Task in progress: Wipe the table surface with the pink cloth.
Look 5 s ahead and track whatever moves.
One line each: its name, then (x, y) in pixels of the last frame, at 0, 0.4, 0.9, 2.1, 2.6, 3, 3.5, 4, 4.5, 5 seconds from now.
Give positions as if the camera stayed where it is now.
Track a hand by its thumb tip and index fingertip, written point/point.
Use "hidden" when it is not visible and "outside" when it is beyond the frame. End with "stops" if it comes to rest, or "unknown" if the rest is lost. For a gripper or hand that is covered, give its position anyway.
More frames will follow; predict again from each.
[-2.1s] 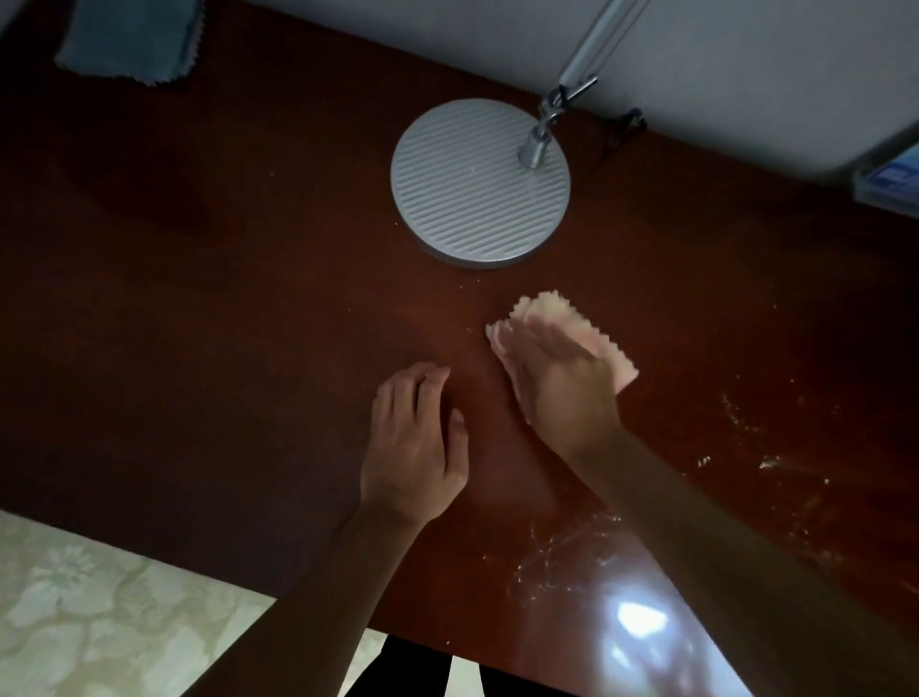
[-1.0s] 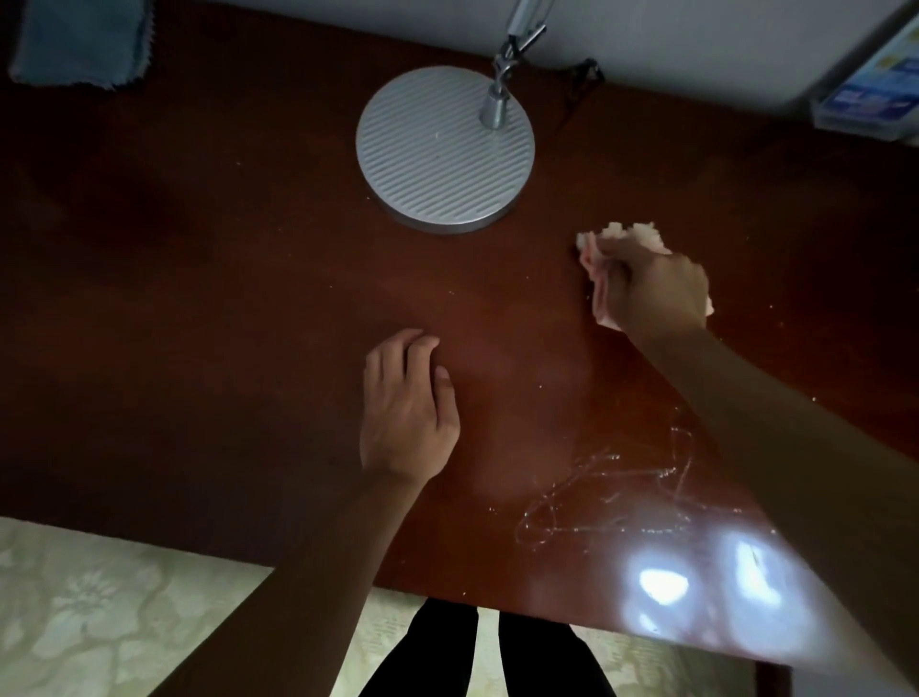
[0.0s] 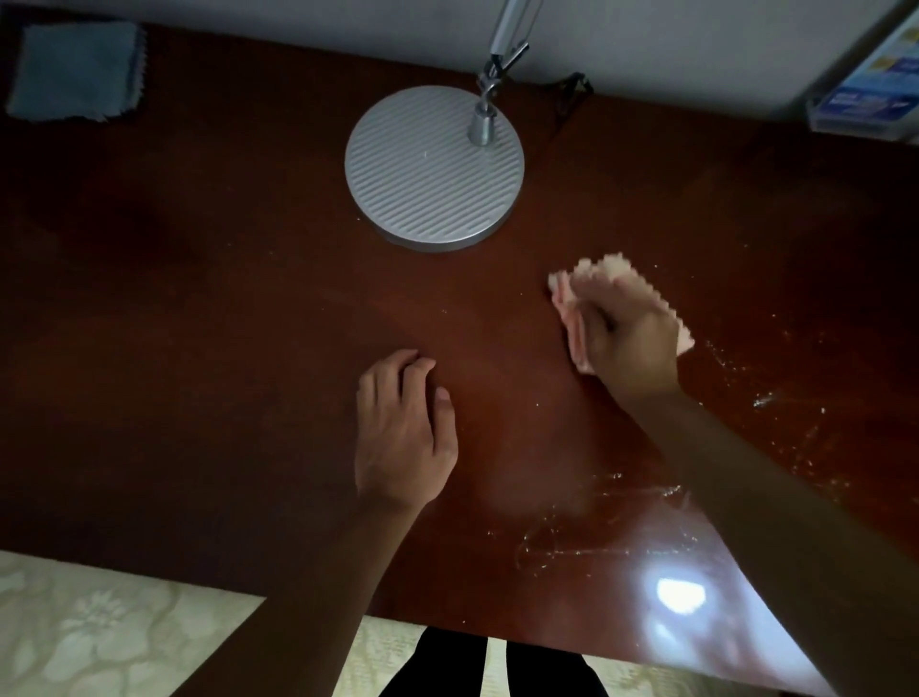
pink cloth: (613, 313) (535, 370) (552, 416) (523, 592) (502, 612) (598, 562) (620, 568) (716, 579) (765, 574) (762, 541)
left hand: (435, 388)/(425, 367) (430, 390)/(422, 369) (435, 400)/(430, 375) (407, 511)/(411, 472) (422, 515)/(421, 487) (424, 519)/(427, 492) (418, 522)/(426, 493) (524, 527)/(539, 499) (578, 505)/(591, 472) (577, 483)/(586, 461)
right hand: (591, 301)/(576, 284) (512, 375)/(486, 363) (519, 419)/(506, 401) (481, 586)/(463, 588) (460, 589)/(442, 581) (585, 536)/(578, 520) (617, 545)/(613, 523) (719, 553)/(710, 529) (773, 543)/(756, 520) (769, 504)/(751, 492)

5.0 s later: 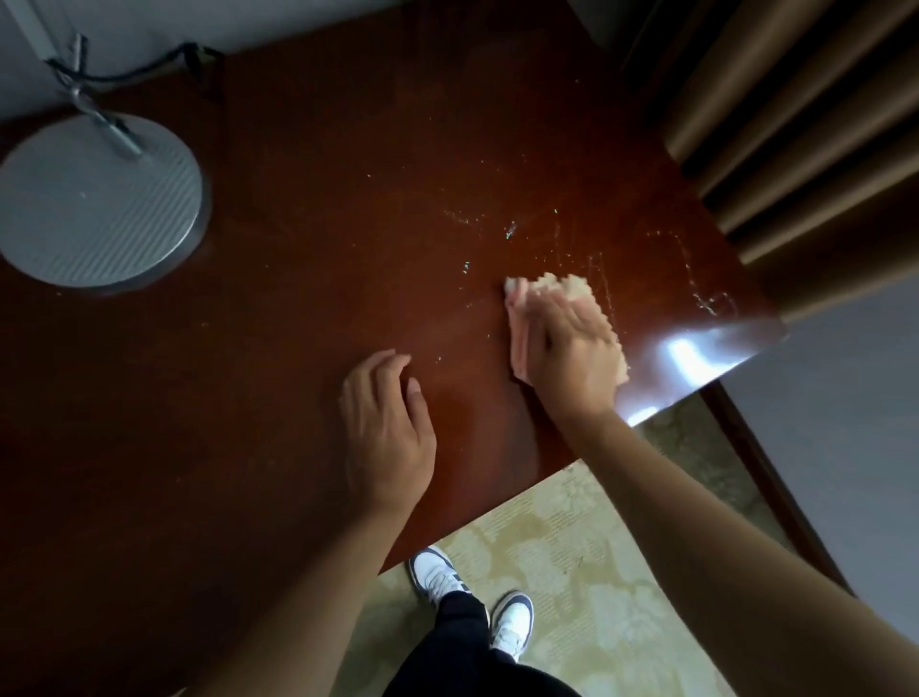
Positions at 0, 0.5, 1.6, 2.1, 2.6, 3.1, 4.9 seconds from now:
pink cloth: (560, 329) (582, 320) (717, 281) (741, 276) (714, 294) (693, 324) (629, 285)
left hand: (407, 384)/(405, 363) (399, 383)/(409, 369) (609, 333)/(602, 310) (606, 324)/(593, 307) (600, 325)/(586, 302) (604, 322)/(593, 302) (600, 316)/(585, 303)
right hand: (543, 299)/(536, 300) (568, 284)/(553, 298) (709, 258)/(675, 261) (718, 269)/(714, 246) (697, 291)/(691, 281) (672, 324)/(660, 326) (610, 290)/(593, 261)

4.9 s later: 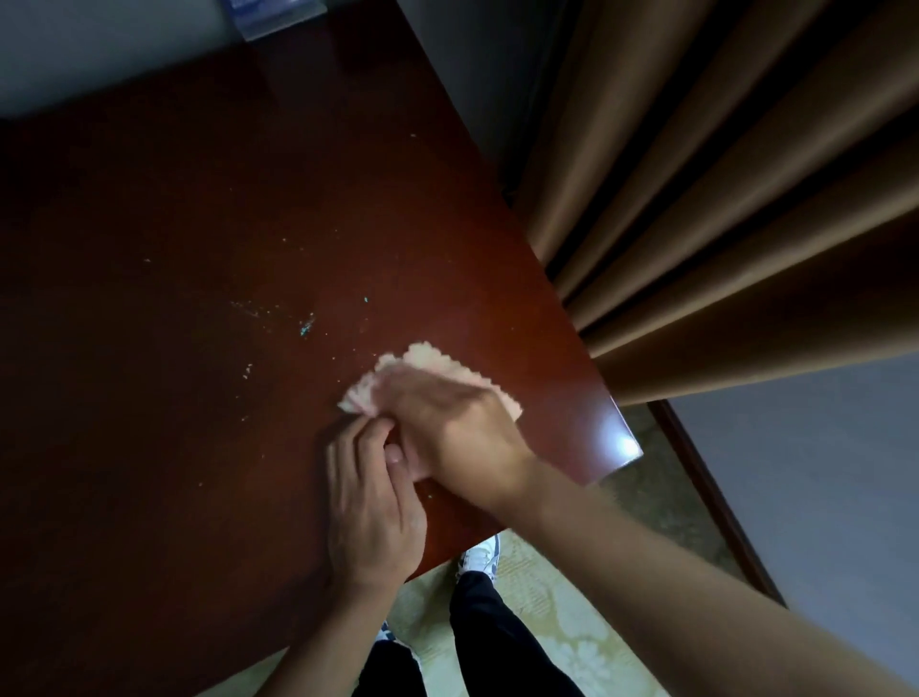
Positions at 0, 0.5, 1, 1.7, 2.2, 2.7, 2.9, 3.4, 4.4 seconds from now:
pink cloth: (428, 402) (453, 472) (334, 499) (285, 494) (338, 448) (406, 377) (295, 428) (265, 367) (293, 366)
left hand: (386, 442)/(386, 417) (313, 505)/(342, 464) (169, 535)/(166, 498) (153, 529)/(159, 491) (125, 533)/(130, 484) (179, 534)/(153, 468) (195, 489)/(159, 424) (223, 411)/(174, 353) (206, 402)/(166, 348)
right hand: (401, 410)/(383, 374) (421, 478)/(402, 468) (315, 493)/(292, 476) (267, 488)/(250, 479) (324, 442)/(311, 424) (394, 370)/(390, 358) (260, 427)/(257, 409) (235, 372)/(223, 362) (269, 370)/(253, 358)

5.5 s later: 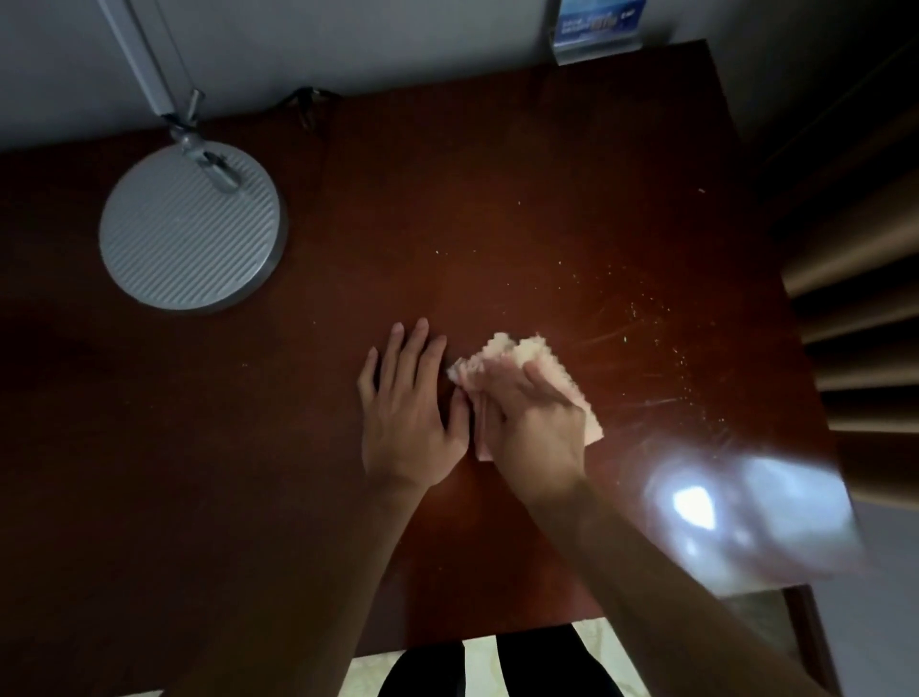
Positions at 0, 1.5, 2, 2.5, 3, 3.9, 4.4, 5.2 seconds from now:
pink cloth: (523, 395) (706, 368) (783, 349) (789, 302) (812, 302) (490, 316) (583, 294) (734, 314)
left hand: (452, 388)/(433, 340) (478, 388)/(470, 346) (568, 370)/(554, 334) (564, 367)/(554, 332) (566, 368)/(556, 333) (438, 331)/(423, 299) (456, 346)/(459, 311) (530, 361)/(531, 321)
right hand: (494, 376)/(480, 369) (686, 355)/(672, 349) (784, 349)/(773, 316) (806, 299)/(788, 272) (845, 287)/(837, 270) (462, 300)/(461, 281) (556, 277)/(562, 260) (722, 296)/(737, 286)

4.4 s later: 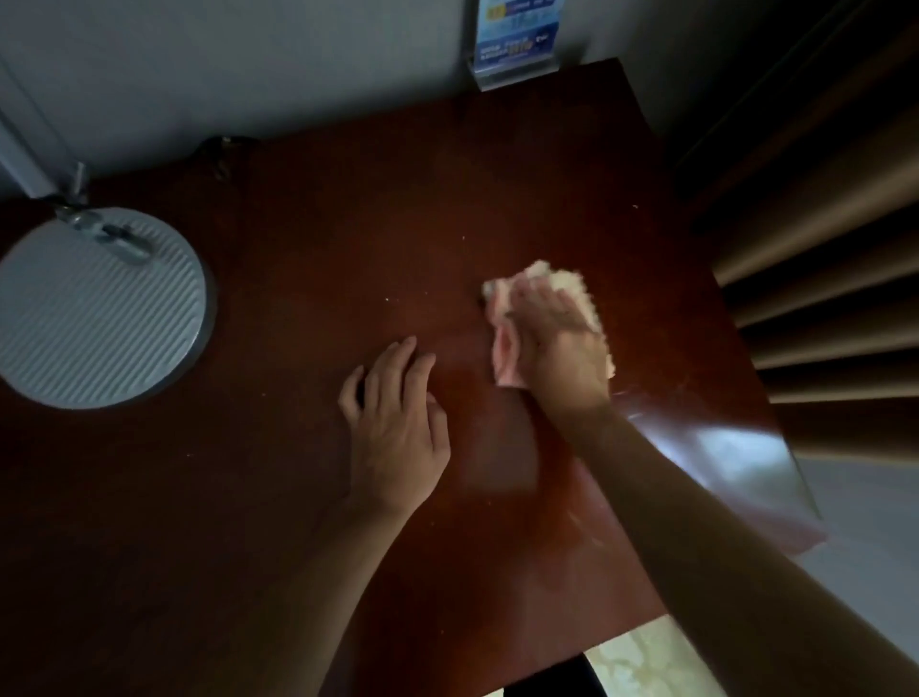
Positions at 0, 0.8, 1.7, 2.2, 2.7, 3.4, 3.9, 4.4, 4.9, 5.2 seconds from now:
pink cloth: (543, 325) (682, 323) (564, 306) (622, 270) (741, 349) (631, 367) (760, 373) (574, 332) (576, 323) (570, 325)
left hand: (423, 395)/(422, 358) (501, 399)/(495, 358) (456, 391)/(428, 358) (450, 395)/(427, 359) (483, 395)/(470, 361) (527, 405)/(508, 372) (530, 400)/(508, 374) (478, 366)/(471, 334) stops
right hand: (515, 312)/(517, 292) (669, 308)/(680, 296) (519, 285)/(519, 290) (586, 240)/(581, 241) (735, 309)/(714, 308) (593, 362)/(590, 344) (748, 354)/(731, 356) (524, 316)/(519, 318) (546, 313)/(522, 312) (575, 291)/(550, 283)

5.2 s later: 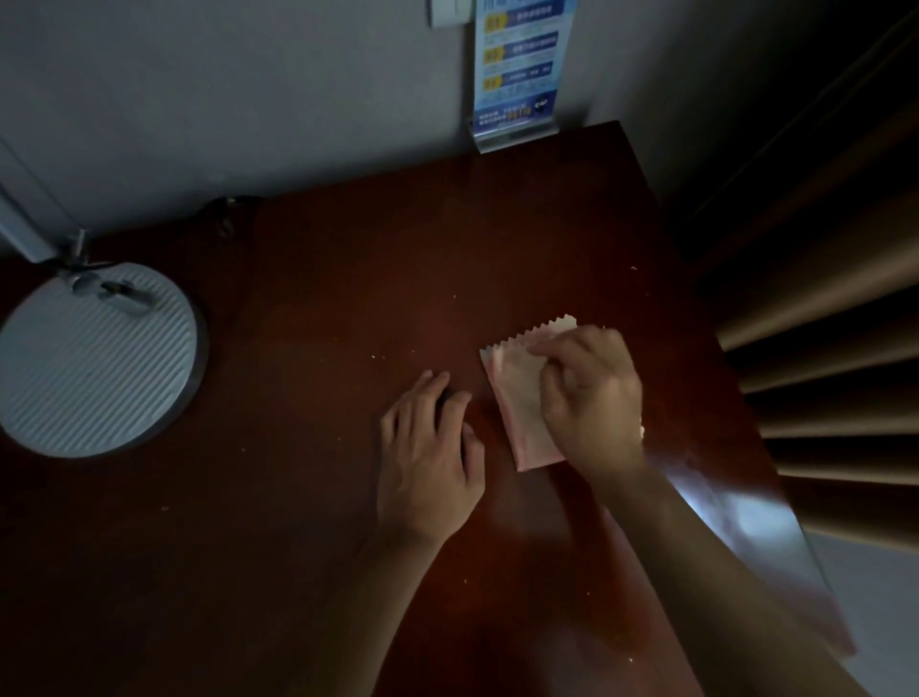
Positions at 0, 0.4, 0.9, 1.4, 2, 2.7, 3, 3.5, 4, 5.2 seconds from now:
pink cloth: (553, 392) (602, 364) (542, 419) (681, 397) (486, 462) (369, 418) (364, 360) (436, 332) (444, 325) (659, 267)
left hand: (461, 426)/(459, 398) (462, 425)/(460, 397) (461, 425)/(459, 395) (461, 424)/(459, 394) (396, 436)/(390, 400) (289, 399)/(287, 376) (280, 392)/(282, 371) (287, 402)/(284, 375) (342, 386)/(340, 354) (561, 350)/(548, 333)
right hand: (559, 357)/(534, 347) (583, 336)/(583, 330) (512, 392)/(506, 393) (680, 370)/(671, 380) (450, 449)/(446, 430) (336, 401)/(334, 389) (344, 336)/(344, 322) (436, 289)/(444, 292) (429, 307)/(426, 298) (670, 240)/(665, 235)

